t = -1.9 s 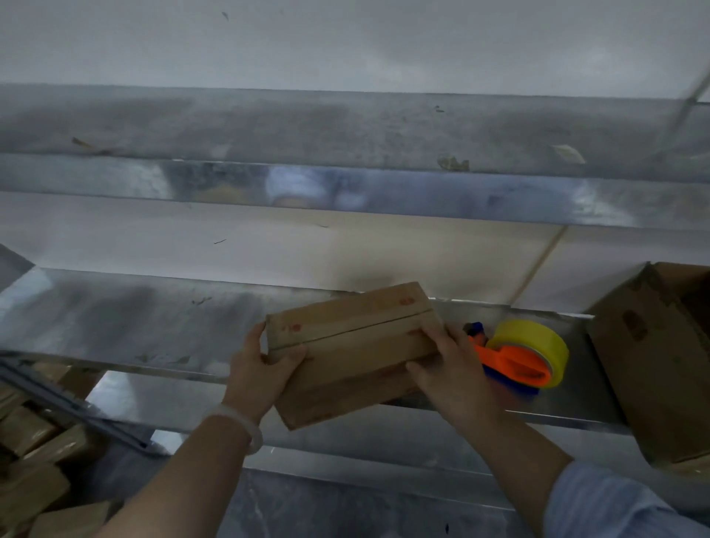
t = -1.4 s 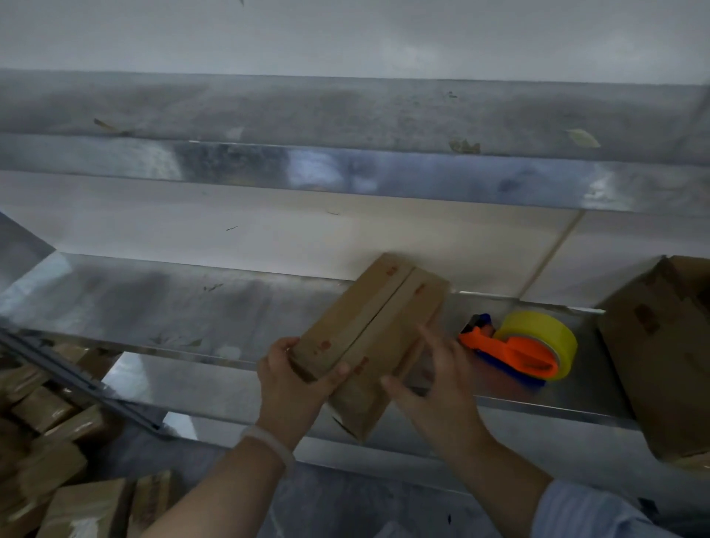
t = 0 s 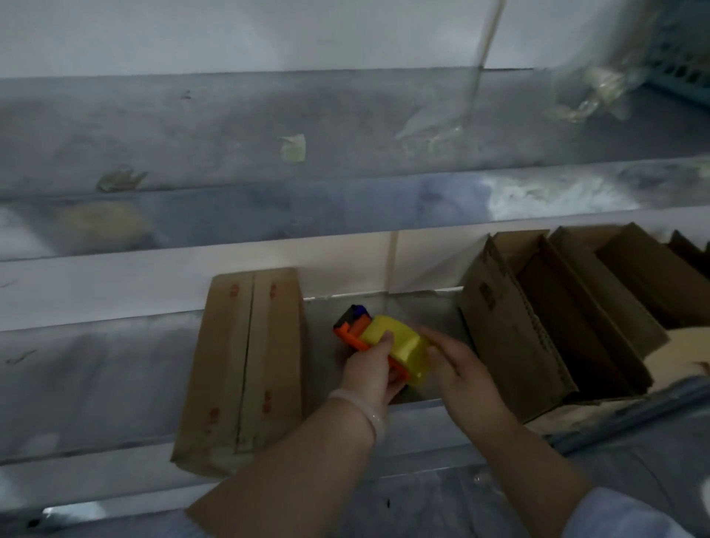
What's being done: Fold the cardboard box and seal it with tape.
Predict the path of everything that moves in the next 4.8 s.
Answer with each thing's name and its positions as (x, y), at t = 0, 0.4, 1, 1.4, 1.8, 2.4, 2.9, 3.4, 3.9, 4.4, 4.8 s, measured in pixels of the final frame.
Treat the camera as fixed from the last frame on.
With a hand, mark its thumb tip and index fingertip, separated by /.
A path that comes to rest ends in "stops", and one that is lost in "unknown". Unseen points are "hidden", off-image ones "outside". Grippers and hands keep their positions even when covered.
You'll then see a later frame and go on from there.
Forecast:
blue and orange tape dispenser with yellow tape: (386, 345) (404, 351) (310, 432) (307, 436) (364, 473) (349, 449) (363, 439) (368, 439) (405, 315) (380, 352) (380, 352)
left hand: (395, 333)/(398, 343) (353, 355)/(383, 351) (238, 364)/(268, 376) (230, 392)/(238, 404) (143, 445)/(145, 457) (179, 429)/(179, 412) (271, 438)/(276, 417) (271, 439)/(277, 417) (265, 435)/(276, 414) stops
right hand: (427, 343)/(413, 328) (447, 336)/(398, 334) (323, 414)/(323, 368) (326, 451)/(300, 389) (392, 464)/(360, 410) (363, 433)/(342, 421) (384, 448)/(361, 411) (359, 447)/(343, 418) (400, 350)/(377, 306) (376, 408)/(366, 363) (292, 397)/(289, 369)

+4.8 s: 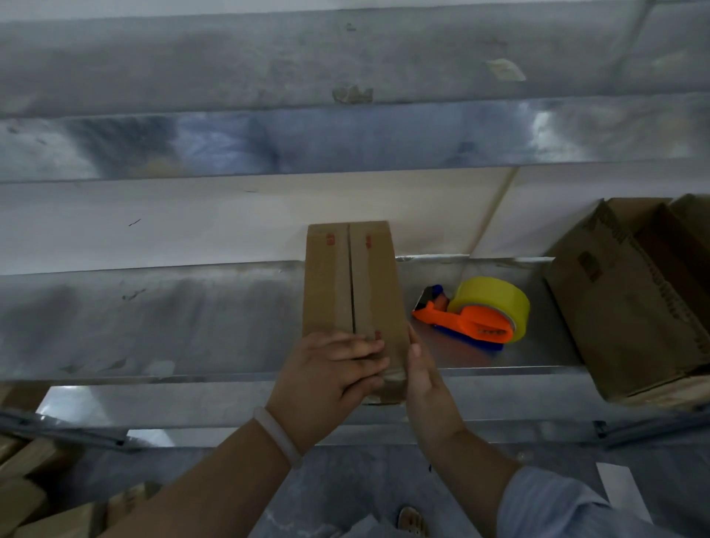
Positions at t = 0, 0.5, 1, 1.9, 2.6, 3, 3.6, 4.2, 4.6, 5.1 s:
cardboard box with red marks: (354, 308) (353, 314) (347, 314) (344, 310) (343, 316) (343, 317) (367, 364) (309, 329) (310, 331) (317, 335)
left hand: (386, 376)/(389, 362) (385, 375)/(385, 361) (332, 383)/(342, 342) (316, 340)/(319, 327) (346, 378)/(346, 350) (317, 373)/(316, 343) (329, 346)/(331, 320) (286, 321)/(273, 281) (267, 319)/(247, 281) (264, 323)/(240, 282)
right hand: (406, 344)/(392, 320) (416, 343)/(407, 320) (396, 379)/(386, 340) (400, 336)/(396, 314) (375, 379)/(371, 342) (399, 375)/(385, 336) (434, 382)/(435, 340) (349, 331)/(349, 282) (371, 315)/(397, 268) (392, 320)/(405, 274)

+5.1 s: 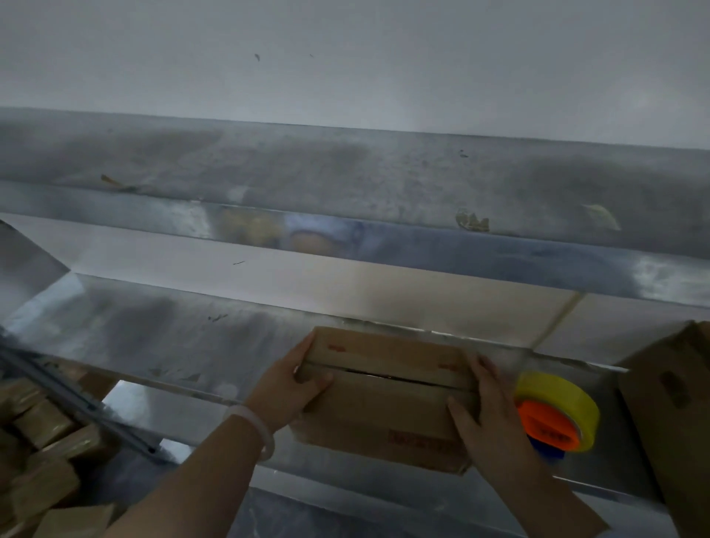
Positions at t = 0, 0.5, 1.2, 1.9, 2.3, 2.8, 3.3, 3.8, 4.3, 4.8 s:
cardboard box with red marks: (385, 397) (194, 386) outside outside outside hidden hidden hidden hidden hidden
cardboard box with black barcode print: (673, 422) (673, 422) (673, 422) (673, 422) (673, 422) (673, 422) (673, 422) outside outside outside
left hand: (331, 371)/(316, 329) (135, 402)/(97, 369) outside outside outside/(27, 292) (213, 524)/(264, 451) outside outside (669, 357)/(655, 311) (700, 386)/(676, 381)
right hand: (452, 397)/(469, 354) (288, 370)/(286, 330) (4, 335)/(7, 299) outside/(3, 280) (25, 350)/(65, 313) outside/(303, 529) outside outside outside outside

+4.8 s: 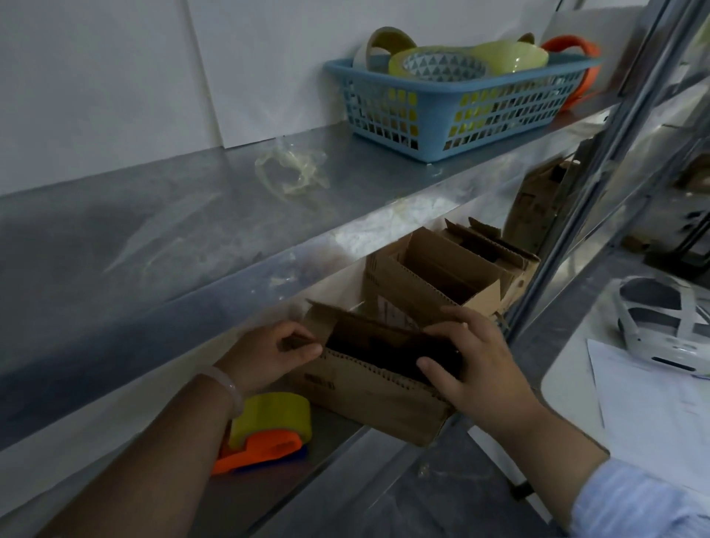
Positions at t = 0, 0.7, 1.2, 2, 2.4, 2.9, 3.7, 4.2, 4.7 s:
blue and orange tape dispenser with yellow tape: (264, 433) (264, 433) (264, 433) (265, 434) (262, 431) outside (312, 373) (306, 355) (253, 369)
cardboard box with black barcode print: (372, 374) (372, 367) (369, 363) (343, 367) (327, 377) (255, 427) (204, 456) (251, 438) (261, 429)
left hand: (320, 343)/(318, 340) (322, 332)/(331, 325) (319, 336)/(317, 298) (255, 424)/(258, 432) (258, 406)/(230, 410) outside (282, 435)/(271, 385) (198, 425)/(186, 397) (144, 399)/(170, 397)
right hand: (421, 359)/(422, 331) (432, 401)/(437, 361) (425, 383)/(428, 345) (374, 390)/(367, 335) (357, 390)/(341, 334) (292, 420)/(256, 379) (340, 342)/(297, 368) (306, 317)/(284, 305) (233, 361)/(209, 348)

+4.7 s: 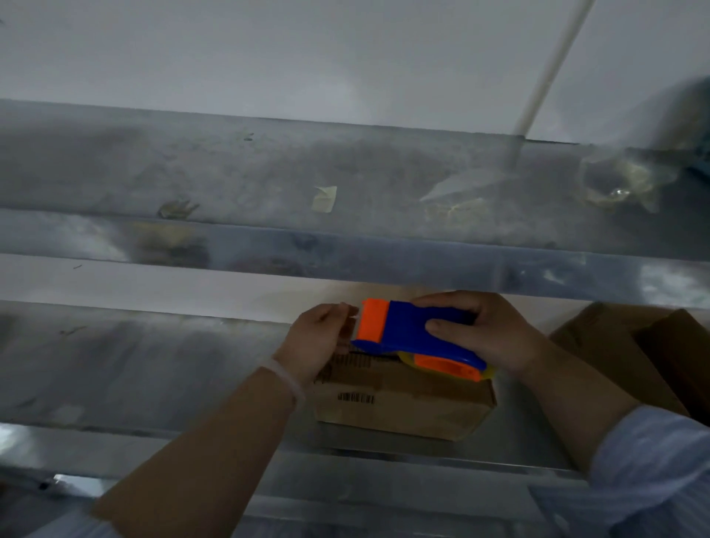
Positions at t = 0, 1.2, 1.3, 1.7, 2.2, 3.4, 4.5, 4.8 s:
blue and orange tape dispenser with yellow tape: (422, 338) (425, 331) (423, 332) (434, 331) (439, 339) (443, 346) (517, 353) (501, 363)
cardboard box with black barcode print: (399, 390) (399, 390) (399, 390) (399, 390) (399, 390) (399, 387) (402, 382) (383, 381)
left hand: (345, 306)/(357, 316) (368, 329)/(377, 326) (369, 332)/(378, 328) (355, 326)/(359, 329) (345, 321)/(345, 322) (312, 346)/(318, 353) (335, 328)/(336, 308) (313, 331)/(314, 311)
right hand: (427, 321)/(414, 299) (437, 322)/(420, 290) (434, 322)/(417, 294) (442, 321)/(422, 295) (429, 324)/(413, 308) (426, 332)/(416, 313) (514, 338)/(490, 321) (493, 351)/(479, 333)

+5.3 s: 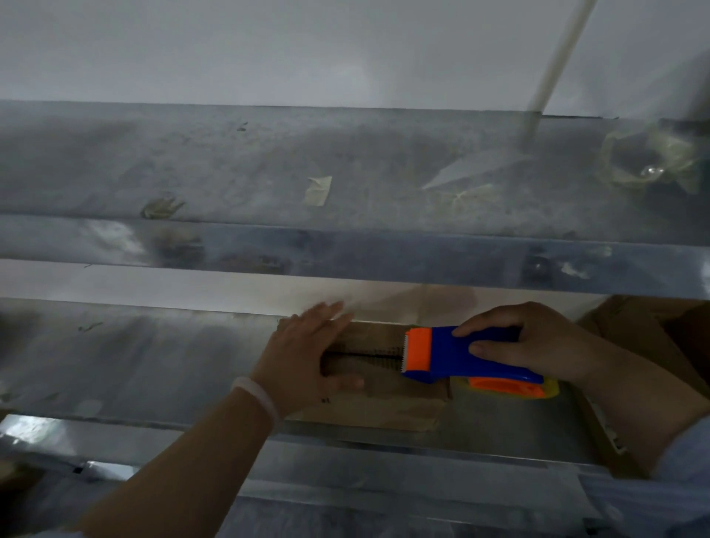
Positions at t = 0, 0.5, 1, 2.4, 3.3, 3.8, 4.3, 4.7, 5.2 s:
blue and orange tape dispenser with yellow tape: (477, 359) (480, 357) (487, 359) (545, 374) (508, 363) (511, 363) (489, 383) stops
cardboard box with black barcode print: (366, 375) (363, 375) (363, 374) (337, 372) (340, 371) (345, 368) (338, 368) (329, 371) (320, 371)
left hand: (361, 375)/(351, 312) (363, 380)/(355, 330) (359, 381)/(368, 342) (369, 390)/(382, 343) (371, 388)/(382, 343) (369, 390)/(380, 342) (369, 390)/(383, 345) (363, 385)/(375, 336) (326, 387)/(336, 325)
right hand: (474, 348)/(454, 330) (481, 347)/(461, 327) (488, 345)/(470, 330) (547, 356)/(524, 338) (508, 349)/(498, 329) (522, 415)/(494, 384) (455, 407)/(456, 371) (406, 363)/(424, 336) (402, 361)/(424, 338)

